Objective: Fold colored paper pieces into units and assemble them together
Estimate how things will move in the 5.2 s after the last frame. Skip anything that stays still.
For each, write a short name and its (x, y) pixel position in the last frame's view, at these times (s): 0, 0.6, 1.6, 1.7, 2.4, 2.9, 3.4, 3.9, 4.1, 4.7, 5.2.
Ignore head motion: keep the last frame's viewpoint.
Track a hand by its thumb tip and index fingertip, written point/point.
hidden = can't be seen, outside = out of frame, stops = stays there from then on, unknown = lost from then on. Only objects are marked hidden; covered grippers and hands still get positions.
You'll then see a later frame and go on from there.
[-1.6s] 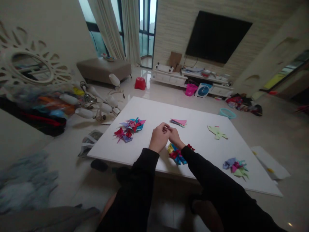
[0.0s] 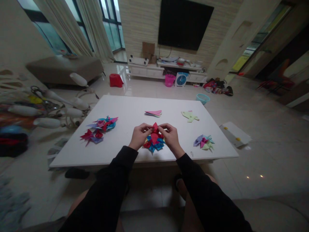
red paper crane: (155, 132) (155, 133) (156, 134) (155, 134) (156, 135) (155, 135) (155, 136) (155, 137) (155, 137) (155, 138) (159, 138)
left hand: (155, 129)/(154, 129) (155, 129)/(154, 128) (156, 130)/(154, 130) (156, 130)/(154, 130) (155, 130)/(155, 130) (155, 130)/(154, 131) (156, 130)/(154, 131) (154, 130)/(152, 132) (154, 131)/(152, 133) (154, 130)/(152, 133) (158, 135)/(156, 132)
right hand: (158, 127)/(158, 128) (158, 128)/(158, 128) (158, 128)/(159, 128) (159, 128)/(159, 128) (159, 129)/(159, 127) (159, 129)/(158, 127) (158, 129)/(159, 126) (157, 132)/(158, 127) (157, 132)/(158, 127) (157, 133)/(157, 129) (161, 134)/(161, 130)

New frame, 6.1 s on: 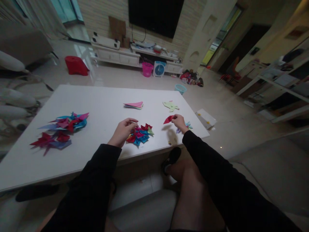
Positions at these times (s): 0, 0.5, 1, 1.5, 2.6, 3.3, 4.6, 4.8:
red paper crane: (169, 119) (177, 124) stops
left hand: (140, 125)/(138, 123) (133, 123)/(133, 121) (136, 118)/(139, 117) (135, 116)/(141, 111) (148, 132)/(148, 128) (148, 132)/(148, 129) unknown
right hand: (173, 120)/(172, 120) (181, 123)/(181, 121) (153, 121)/(154, 109) (130, 125)/(127, 112) (126, 147)/(128, 122) (126, 147)/(128, 122) (136, 131)/(131, 113) (151, 116)/(134, 110)

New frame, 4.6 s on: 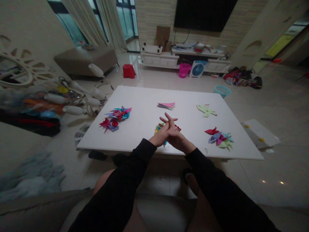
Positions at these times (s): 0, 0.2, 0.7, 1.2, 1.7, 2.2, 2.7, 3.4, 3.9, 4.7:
dark red paper crane: (118, 115) (118, 115) (118, 115) (118, 115) (118, 115) (118, 115) (118, 115) (118, 115) (134, 117) (170, 120)
right hand: (168, 130)/(165, 113) (185, 119)/(168, 110) (176, 131)/(165, 116) (192, 130)/(165, 120) (205, 130)/(165, 121) (179, 126)/(159, 119) (167, 132)/(171, 115) (163, 158)/(159, 154) (164, 156)/(159, 151) (181, 123)/(181, 117)

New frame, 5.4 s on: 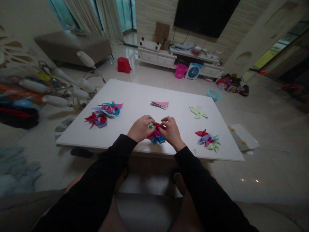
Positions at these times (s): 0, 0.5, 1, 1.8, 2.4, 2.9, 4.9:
dark red paper crane: (157, 126) (156, 128) (159, 128) (158, 128) (162, 130) (169, 130) (197, 135)
left hand: (154, 127)/(156, 126) (154, 129)/(154, 131) (155, 129)/(156, 130) (157, 129)/(157, 130) (161, 134)/(160, 136) (163, 128)/(163, 130) (120, 130)/(117, 129)
right hand: (158, 126)/(158, 129) (156, 129)/(155, 130) (159, 129)/(158, 131) (158, 130)/(157, 132) (161, 136)/(160, 137) (172, 133)/(171, 134) (153, 128)/(152, 129)

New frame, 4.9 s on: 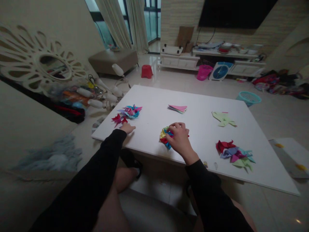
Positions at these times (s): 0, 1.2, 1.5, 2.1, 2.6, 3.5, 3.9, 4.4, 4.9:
purple paper crane: hidden (174, 130) (174, 129) (174, 129) (170, 135) stops
left hand: (137, 131)/(135, 130) (164, 144)/(174, 139) (164, 144)/(174, 138) (165, 144)/(175, 140) (166, 134)/(168, 129) (165, 138)/(167, 137) (165, 134)/(167, 134) (167, 135)/(168, 136) (168, 136)/(168, 137)
right hand: (167, 133)/(166, 134) (177, 133)/(175, 133) (177, 131)/(175, 132) (175, 131)/(176, 133) (171, 134)/(172, 136) (168, 136)/(167, 137) (170, 135)/(169, 134) (169, 135)/(167, 136) (169, 136)/(168, 137)

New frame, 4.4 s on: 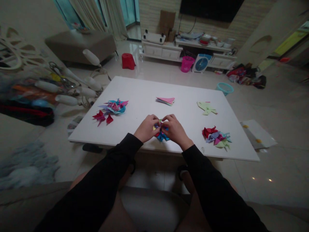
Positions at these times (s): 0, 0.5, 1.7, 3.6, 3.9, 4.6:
purple paper crane: (159, 126) (161, 127) (206, 142) hidden (210, 140) (210, 140)
dark red paper crane: (109, 119) (109, 119) (109, 119) hidden (166, 121) (174, 128)
left hand: (159, 128)/(160, 128) (159, 129)/(160, 130) (157, 123)/(161, 119) unknown
right hand: (161, 127)/(159, 129) (161, 129)/(160, 130) (208, 140)/(207, 140) (192, 134)/(193, 134) (181, 124)/(179, 124) (173, 130)/(172, 131)

